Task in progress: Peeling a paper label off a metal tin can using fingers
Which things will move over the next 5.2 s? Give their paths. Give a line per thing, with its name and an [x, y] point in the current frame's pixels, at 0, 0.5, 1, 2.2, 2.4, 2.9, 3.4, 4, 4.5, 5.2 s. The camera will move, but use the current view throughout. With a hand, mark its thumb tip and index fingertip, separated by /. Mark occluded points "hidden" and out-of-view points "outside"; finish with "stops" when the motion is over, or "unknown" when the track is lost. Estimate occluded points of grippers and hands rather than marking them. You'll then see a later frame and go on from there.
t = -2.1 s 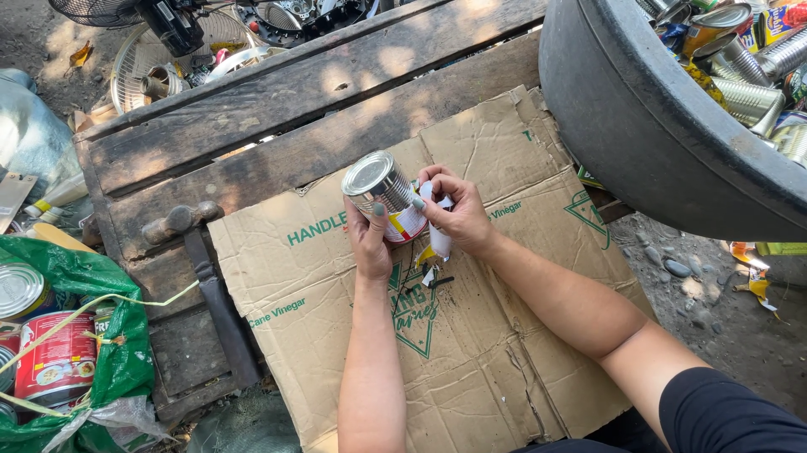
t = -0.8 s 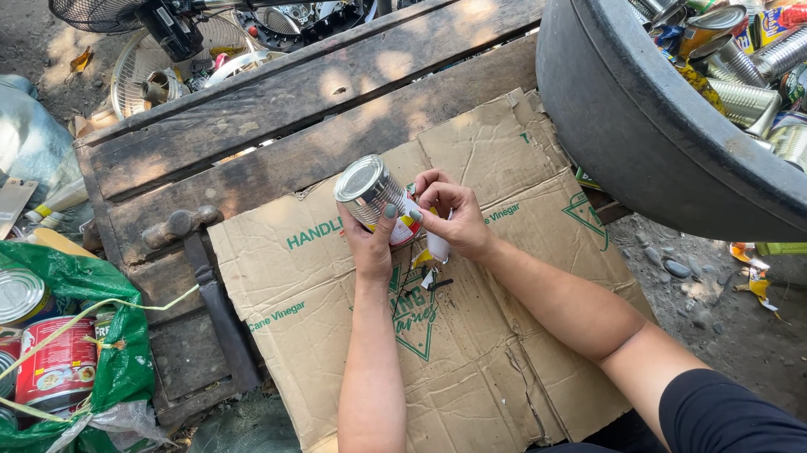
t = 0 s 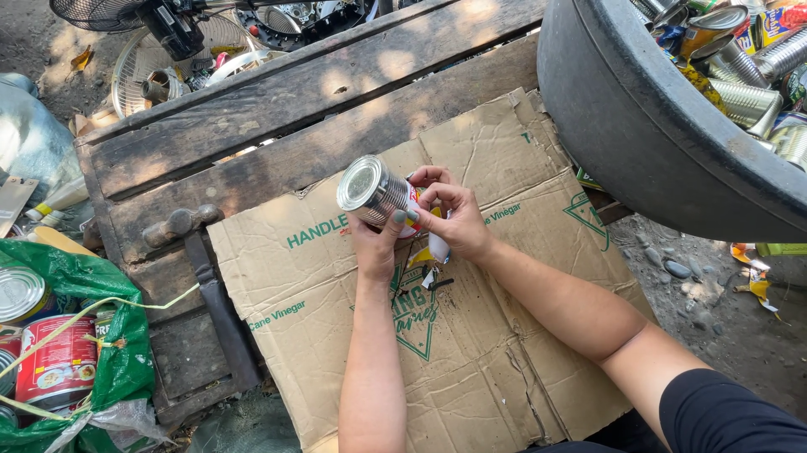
left hand: [408, 216]/[369, 186] [407, 210]/[367, 184] [403, 210]/[369, 187] [407, 209]/[373, 192] [403, 206]/[372, 190] [406, 209]/[375, 192] [410, 209]/[385, 194] [410, 212]/[381, 193] [409, 210]/[377, 198] [408, 214]/[363, 190]

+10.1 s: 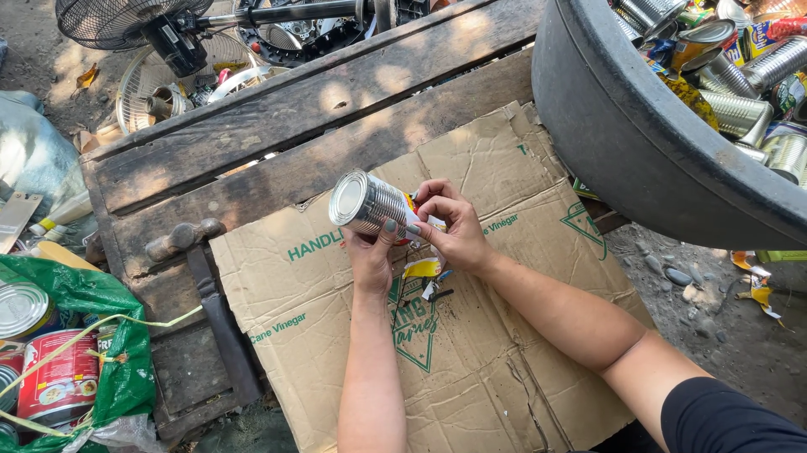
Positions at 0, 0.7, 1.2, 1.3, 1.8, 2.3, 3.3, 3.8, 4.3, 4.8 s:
red, yellow and white paper label: [430, 249] [430, 246] [428, 244] [427, 240] [428, 240] [430, 228] [438, 224] stops
right hand: [408, 226]/[421, 226] [406, 228]/[419, 229] [407, 227]/[420, 226] [404, 232]/[419, 225] [409, 229]/[424, 226] [406, 228]/[417, 217] [416, 212]/[424, 212] [412, 217]/[425, 216] [408, 225]/[420, 212] [414, 213]/[423, 208]

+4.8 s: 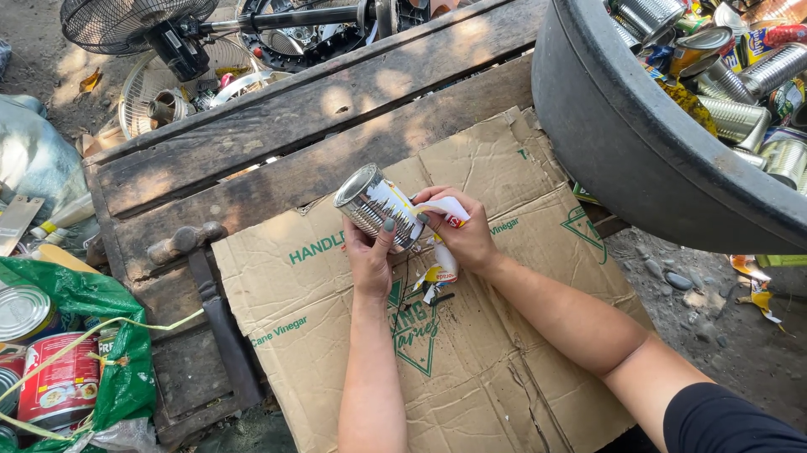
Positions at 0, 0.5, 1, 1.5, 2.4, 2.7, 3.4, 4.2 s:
ribbed silver tin can: [378, 208] [375, 209] [375, 209] [375, 210] [373, 209] [372, 210] [371, 209] [396, 214]
left hand: [397, 226]/[365, 199] [406, 222]/[364, 205] [403, 221]/[366, 206] [396, 218]/[367, 208] [396, 213]/[363, 207] [397, 214]/[361, 207] [391, 216]/[360, 206] [402, 235]/[386, 198]
right hand: [416, 216]/[424, 211] [415, 228]/[417, 218] [406, 228]/[410, 205] [409, 224]/[413, 207] [404, 232]/[410, 204] [408, 232]/[410, 205] [413, 237]/[415, 214] [419, 223]/[420, 199]

